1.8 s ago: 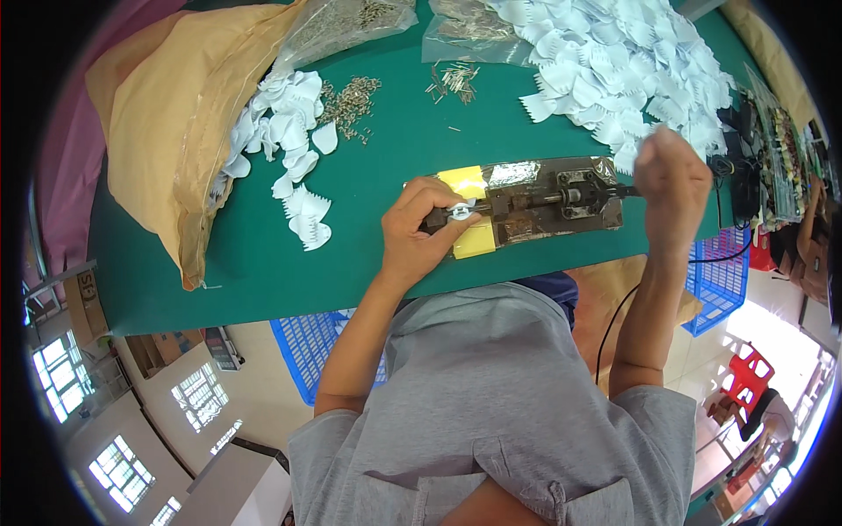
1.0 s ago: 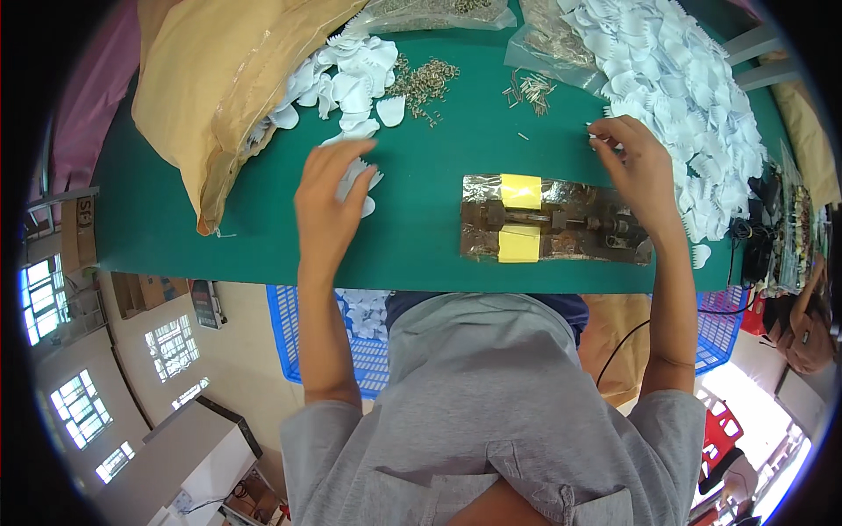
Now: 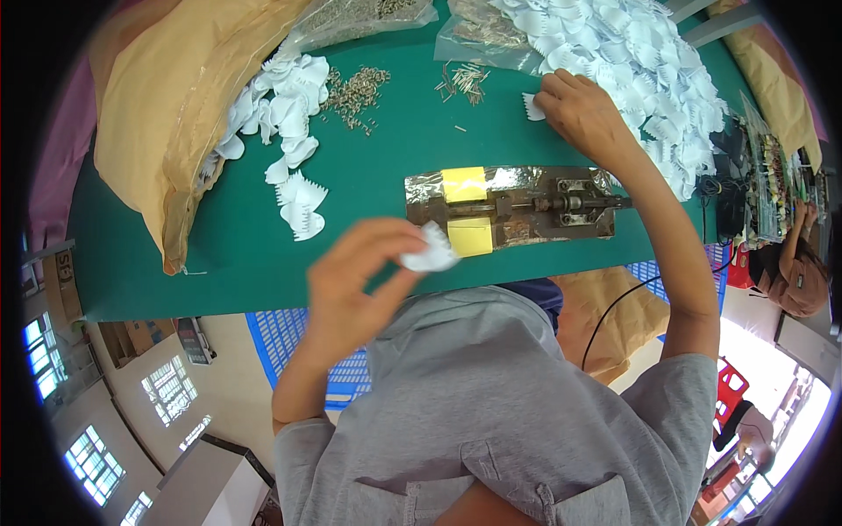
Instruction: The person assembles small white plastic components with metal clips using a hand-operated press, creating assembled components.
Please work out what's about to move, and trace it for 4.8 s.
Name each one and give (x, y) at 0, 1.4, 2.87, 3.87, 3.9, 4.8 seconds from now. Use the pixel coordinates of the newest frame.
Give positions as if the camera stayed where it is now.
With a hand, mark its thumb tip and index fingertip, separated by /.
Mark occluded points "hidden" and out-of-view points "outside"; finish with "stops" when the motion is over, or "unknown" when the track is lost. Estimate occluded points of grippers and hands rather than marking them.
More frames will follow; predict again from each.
white toothed clip half: (430, 251) (472, 219) stops
white toothed clip half: (534, 107) (476, 193) (468, 202) stops
left hand: (413, 269)/(419, 247) (466, 225)/(450, 182) (463, 233)/(454, 179) (466, 232)/(449, 179) (466, 231)/(449, 178) (470, 228)/(460, 191)
right hand: (549, 114)/(544, 101) (501, 200)/(486, 185) (489, 233)/(478, 214) (481, 207)/(475, 199) (481, 207)/(475, 200) (497, 205)/(494, 195)

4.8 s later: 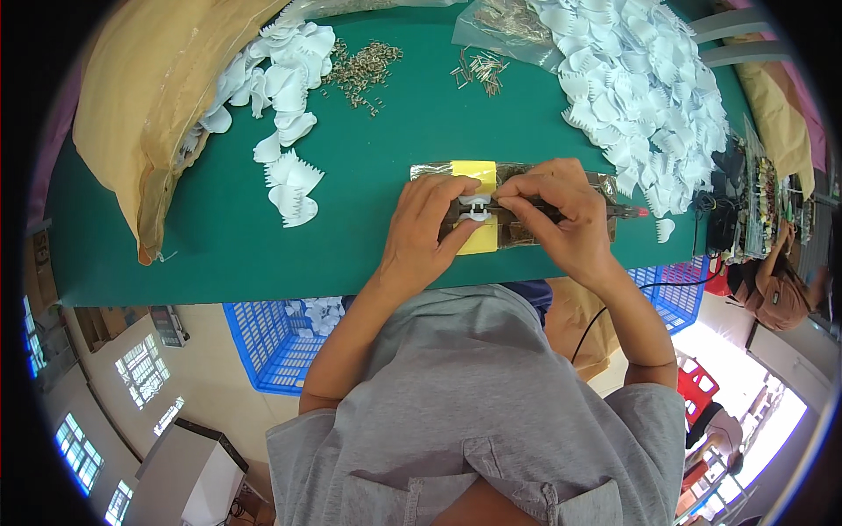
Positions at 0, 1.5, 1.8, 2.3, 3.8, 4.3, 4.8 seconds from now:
red-tipped press lever: (638, 212) (638, 212) (638, 212) (638, 212) (642, 211) (664, 221) (645, 216)
small metal spring: hidden (389, 108) (484, 172) (476, 207) (471, 207) (466, 211) hidden
left hand: (475, 223)/(471, 184) (485, 226)/(480, 191) (478, 220)/(470, 197) (476, 224)/(469, 195) (473, 215)/(469, 199) (480, 223)/(470, 203) (312, 256)/(293, 232)
right hand: (509, 204)/(508, 193) (401, 104)/(394, 96) (492, 173)/(490, 167) (490, 210)/(491, 203) (654, 204)/(644, 208) (686, 183)/(658, 178) (683, 176)/(680, 166)

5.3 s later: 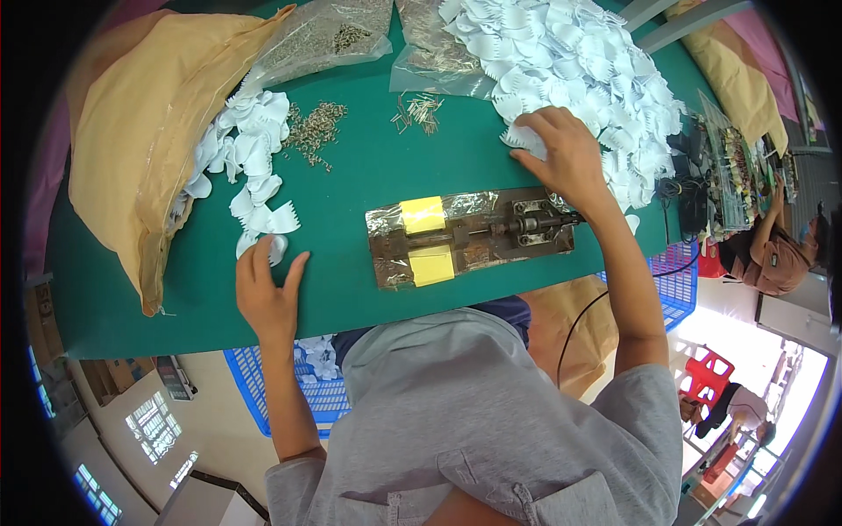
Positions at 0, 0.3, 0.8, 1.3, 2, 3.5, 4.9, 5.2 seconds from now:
white toothed clip half: (272, 249) (253, 242) (334, 245) (430, 249) stops
white toothed clip half: hidden (536, 108) (417, 199) (422, 213) (430, 232) (423, 234) (430, 238) (431, 236)
white toothed clip half: (522, 138) (505, 152) stops
left hand: (287, 252)/(270, 240) (266, 254)/(261, 236) (430, 263)/(441, 248) (433, 256)/(380, 191) (430, 259)/(409, 194) (429, 255)/(414, 203) (431, 257)/(422, 233) (432, 256)/(421, 232)
right hand: (521, 142)/(522, 126) (546, 112)/(545, 104) (438, 196)/(417, 183) (435, 237)/(431, 226) (464, 259)/(452, 242) (444, 237)/(441, 227) (452, 242)/(446, 231) (459, 234)/(455, 219)

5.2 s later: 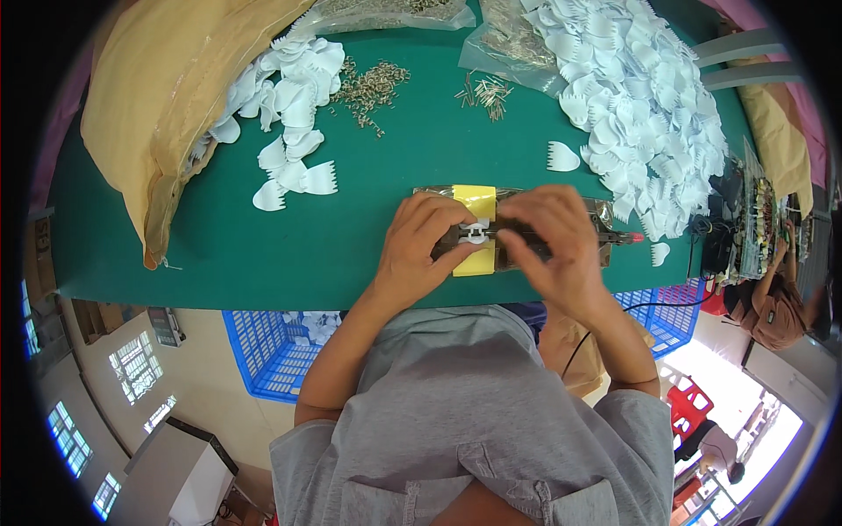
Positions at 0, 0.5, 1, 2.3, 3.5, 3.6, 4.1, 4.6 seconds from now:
red-tipped press lever: (633, 238) (633, 238) (633, 238) (633, 238) (633, 238) (633, 238) (629, 233) (660, 246)
small metal spring: hidden hidden hidden (485, 214) (477, 230) (479, 229) (474, 231) (470, 231)
right hand: (510, 232)/(510, 215) (392, 143)/(389, 130) (406, 133)/(407, 122) (493, 212)/(491, 204) (484, 230)/(480, 198) (483, 230)/(478, 199) (628, 224)/(621, 223) (670, 211)/(656, 208)

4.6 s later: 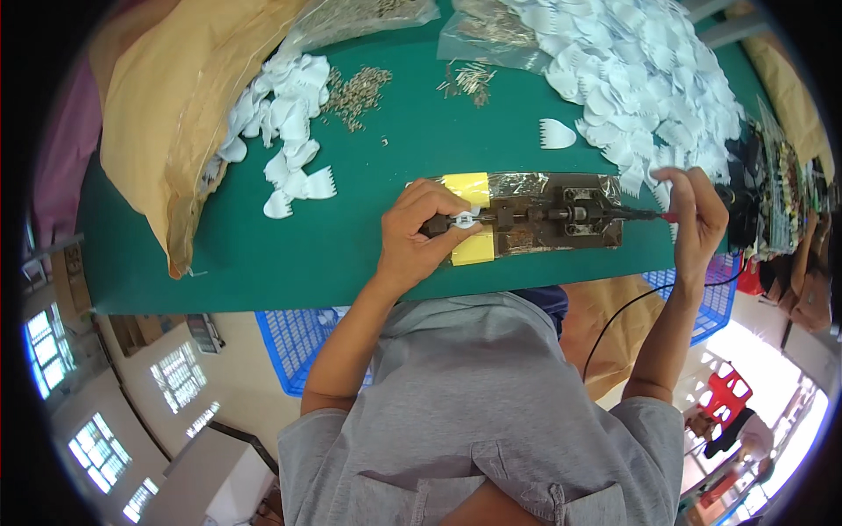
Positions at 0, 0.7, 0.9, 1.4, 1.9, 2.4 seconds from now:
red-tipped press lever: (667, 216) (662, 214) (643, 208) hidden hidden hidden
white toothed clip half: (464, 224) (416, 258) (316, 344) hidden hidden hidden
white toothed clip half: (464, 214) (420, 248) (315, 337) hidden hidden hidden
small metal spring: (466, 220) (342, 319) (316, 341) hidden hidden hidden
white toothed clip half: (556, 134) (556, 134) (556, 134) (547, 128) (517, 177) (528, 168)
white toothed clip half: (320, 184) (320, 184) (320, 184) (320, 185) (457, 268) hidden
left hand: (476, 227)/(462, 216) (426, 257)/(400, 242) (330, 349)/(314, 335) (307, 201)/(313, 178) (425, 277)/(442, 259) (471, 243)/(470, 232)
right hand: (673, 176)/(659, 174) (706, 164)/(692, 188) (657, 165)/(654, 165) (566, 147)/(543, 126) (548, 153)/(543, 132) (542, 171)/(523, 158)

